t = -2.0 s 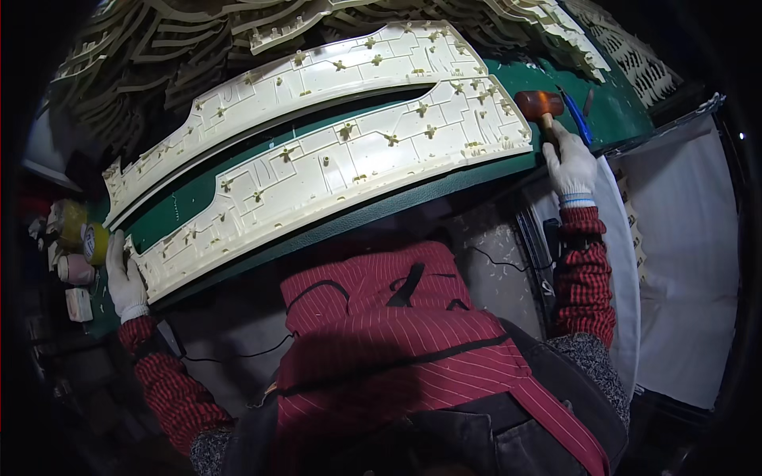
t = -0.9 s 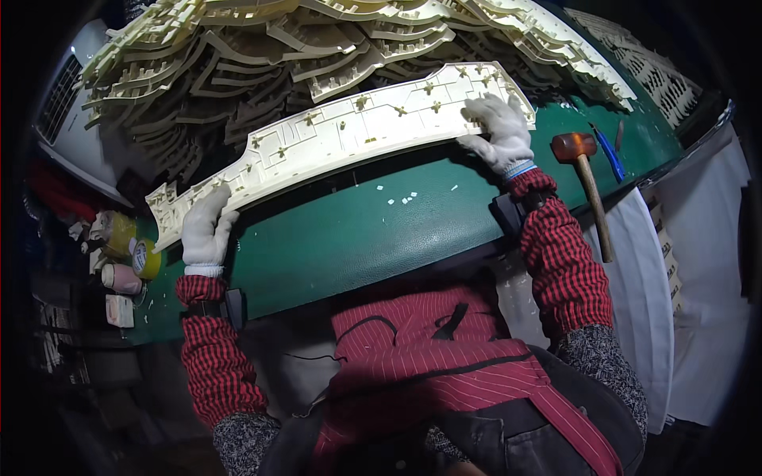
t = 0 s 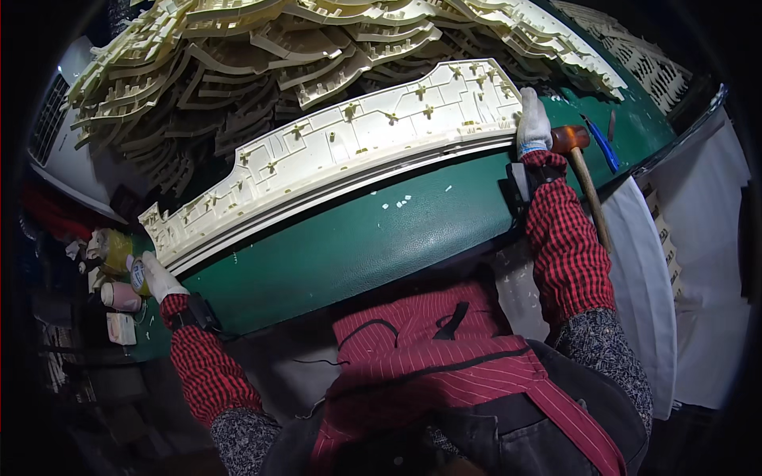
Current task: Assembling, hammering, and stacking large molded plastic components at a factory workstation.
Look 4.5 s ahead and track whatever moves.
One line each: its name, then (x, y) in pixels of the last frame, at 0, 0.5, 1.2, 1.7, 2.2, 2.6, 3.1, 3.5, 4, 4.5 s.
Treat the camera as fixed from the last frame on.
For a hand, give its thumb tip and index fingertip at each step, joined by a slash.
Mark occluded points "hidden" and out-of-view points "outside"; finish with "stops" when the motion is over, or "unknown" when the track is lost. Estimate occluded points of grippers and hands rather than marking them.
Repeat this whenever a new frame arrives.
wide cream plastic panel: hidden outside outside (466, 64) (486, 189) (416, 200) (394, 196) (378, 207) (392, 263) (413, 253)
left hand: (144, 251)/(150, 254) (245, 271)/(220, 248) (303, 276)/(277, 258) (458, 254)/(416, 177) (282, 341)/(283, 314) (191, 300)/(190, 289) (197, 288)/(192, 278) (209, 288)/(203, 278) (191, 296)/(193, 284) (186, 303)/(187, 291)
right hand: (528, 90)/(523, 94) (488, 4)/outside outside (534, 169)/(527, 155) (583, 137)/(554, 103) (540, 172)/(524, 159) (534, 165)/(526, 159) (556, 167)/(549, 149) (584, 156)/(560, 165) (581, 164)/(560, 176)

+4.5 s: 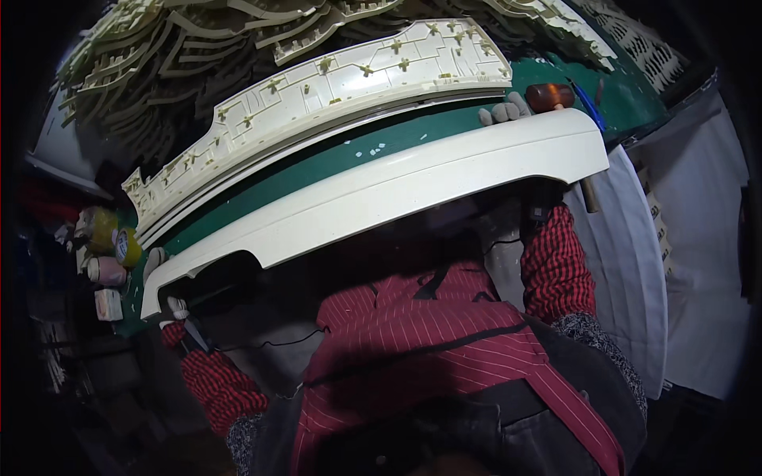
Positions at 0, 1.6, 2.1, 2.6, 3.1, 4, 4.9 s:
wide cream plastic panel: (375, 193) (340, 182) (340, 182) (335, 182) (339, 189) (344, 171) (356, 163)
narrow cream plastic strip: hidden hidden (289, 230) (296, 227) (306, 227) (363, 193) (373, 190)
orange mallet with wooden handle: (551, 100) (551, 100) (551, 100) (551, 100) (551, 100) (551, 100) (566, 171)
right hand: (550, 110)/(528, 119) (428, 213)/(418, 212) (533, 111)/(534, 78) (406, 191)/(389, 164) (396, 207)/(383, 173) (425, 184)/(430, 142) (531, 207)/(541, 199)

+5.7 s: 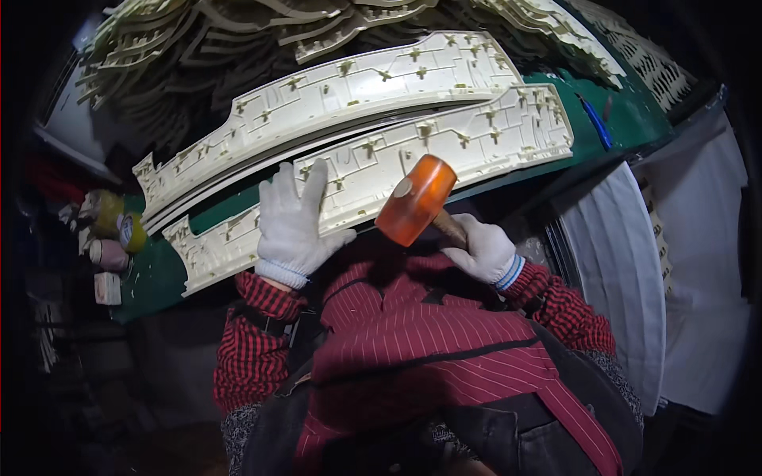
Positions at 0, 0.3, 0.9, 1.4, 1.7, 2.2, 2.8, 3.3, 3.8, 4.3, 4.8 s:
wide cream plastic panel: (369, 173) (355, 182) (360, 176) (360, 177) (360, 177) (379, 176) (374, 176) (334, 190) (300, 205) (316, 197) (332, 187)
narrow cream plastic strip: (369, 211) (363, 213) (367, 210) (365, 212) (364, 212) (386, 206) (381, 207) (343, 219) (310, 230) (323, 227) (352, 211)
orange mallet with wooden handle: (421, 205) (460, 246) (558, 207) (476, 235) (407, 228) (524, 190) (459, 211) (450, 204) (409, 180) (383, 157) (327, 248)
left hand: (345, 233)/(319, 165) (337, 237)/(319, 175) (323, 239)/(320, 188) unknown
right hand: (442, 252)/(447, 223) (412, 252)/(403, 206) (494, 213)/(500, 183) (434, 243)/(430, 217) (447, 259)/(441, 228) (504, 234)/(508, 221) (479, 243)/(488, 224) (451, 223)/(435, 209) (415, 198)/(413, 177) (402, 204)/(400, 184) (404, 265)/(390, 237)

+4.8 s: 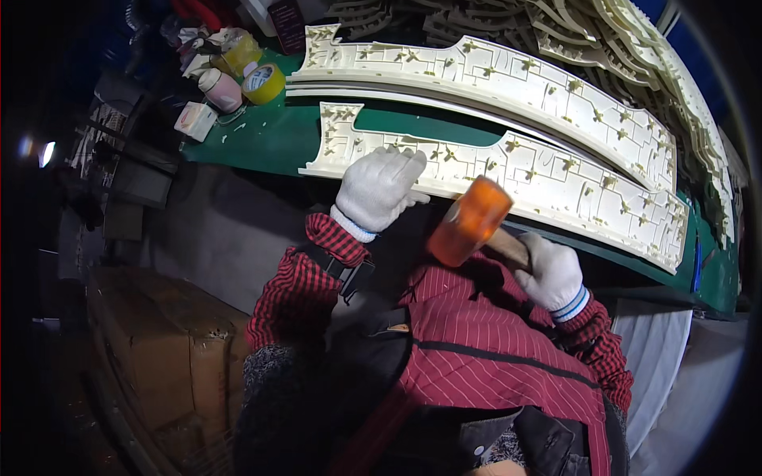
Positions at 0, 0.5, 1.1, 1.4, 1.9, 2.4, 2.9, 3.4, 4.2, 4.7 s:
wide cream plastic panel: (512, 176) (513, 187) (494, 186) (485, 187) (484, 188) (483, 186) (484, 188) (476, 190) (482, 191) (513, 88)
narrow cream plastic strip: (514, 208) (507, 213) (532, 226) (530, 223) (527, 224) (526, 223) (526, 223) (526, 225) (544, 228) (544, 152)
orange mallet with wooden handle: (475, 225) (592, 226) (690, 243) (674, 225) (670, 241) stops
blue utility knife: (697, 264) (697, 264) (697, 264) (697, 264) (696, 267) (606, 292) (587, 293) (665, 302) (696, 262) (696, 262)
left hand: (416, 201)/(422, 168) (365, 140)/(360, 111) (433, 208)/(452, 173) (469, 215)/(492, 170) (465, 220)/(492, 177) (470, 214)/(495, 173) (470, 217)/(495, 176) (464, 219)/(487, 177) (467, 211)/(488, 170) (444, 132)/(455, 94)
right hand: (515, 281)/(519, 250) (573, 271)/(586, 255) (673, 270)/(679, 268) (677, 246)/(689, 241) (691, 272)/(700, 272) (585, 298)/(596, 282) (577, 291)/(582, 279) (666, 289)/(670, 283) (609, 268)/(616, 246) (641, 212)/(653, 196)

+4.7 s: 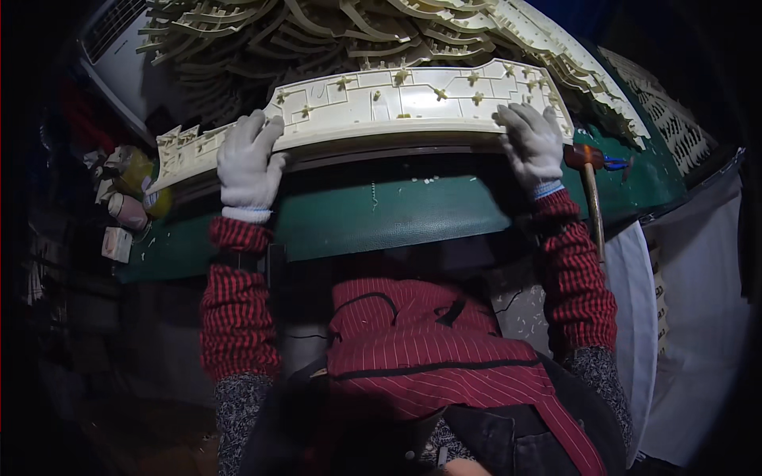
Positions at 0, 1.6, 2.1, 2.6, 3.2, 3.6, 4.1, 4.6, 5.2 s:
wide cream plastic panel: hidden (491, 68) (396, 208) (415, 169) (385, 181) (366, 218) (416, 240) (395, 213) (387, 208)
left hand: (283, 158)/(277, 122) (440, 254)/(439, 194) (176, 266)/(175, 251) (177, 221)/(176, 210) (193, 222)/(188, 210) (183, 224)/(182, 210) (175, 226)/(181, 221) (173, 235)/(167, 221) unknown
right hand: (506, 134)/(505, 110) (478, 218)/(484, 172) (450, 212)/(414, 206) (550, 173)/(547, 166) (569, 182)/(560, 167) (585, 174)/(579, 171) (589, 175)/(581, 183) (578, 218)/(568, 212) (551, 216)/(537, 230)

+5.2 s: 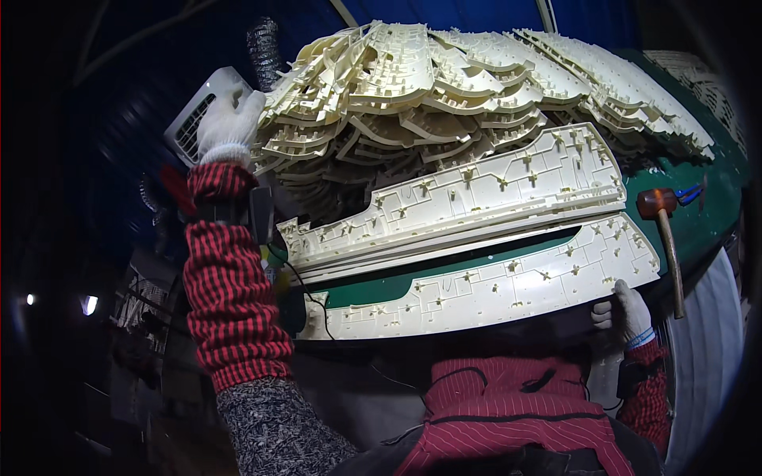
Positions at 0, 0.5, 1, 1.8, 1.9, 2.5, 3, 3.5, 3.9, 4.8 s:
wide cream plastic panel: (476, 295) (490, 296) (463, 303) (444, 302) (444, 304) (448, 305) (508, 290) (518, 280) (507, 284) (494, 279)
narrow cream plastic strip: hidden (341, 46) (423, 181) (443, 326) (443, 328) (449, 329) (509, 318) (516, 307) (508, 311) (490, 310)
orange mallet with wooden handle: (660, 213) (660, 213) (660, 213) (660, 213) (660, 213) (660, 213) (660, 213) (660, 213) (676, 239) (516, 320)
left hand: (256, 94)/(230, 89) (321, 44)/(314, 64) (256, 300)/(280, 295) (389, 343)/(380, 317) (387, 344)/(379, 318) (398, 348)/(390, 313) (440, 342)/(415, 274) (437, 333)/(417, 266) (442, 332)/(421, 265) (463, 323)/(447, 265)
right hand: (618, 277)/(607, 292) (617, 281)/(609, 297) (664, 243)/(688, 203) (534, 319)/(527, 296) (533, 320)/(526, 296) (519, 330)/(521, 302) (579, 308)/(598, 271) (635, 252)/(642, 232) (664, 295)/(668, 283) (545, 359)/(552, 333)

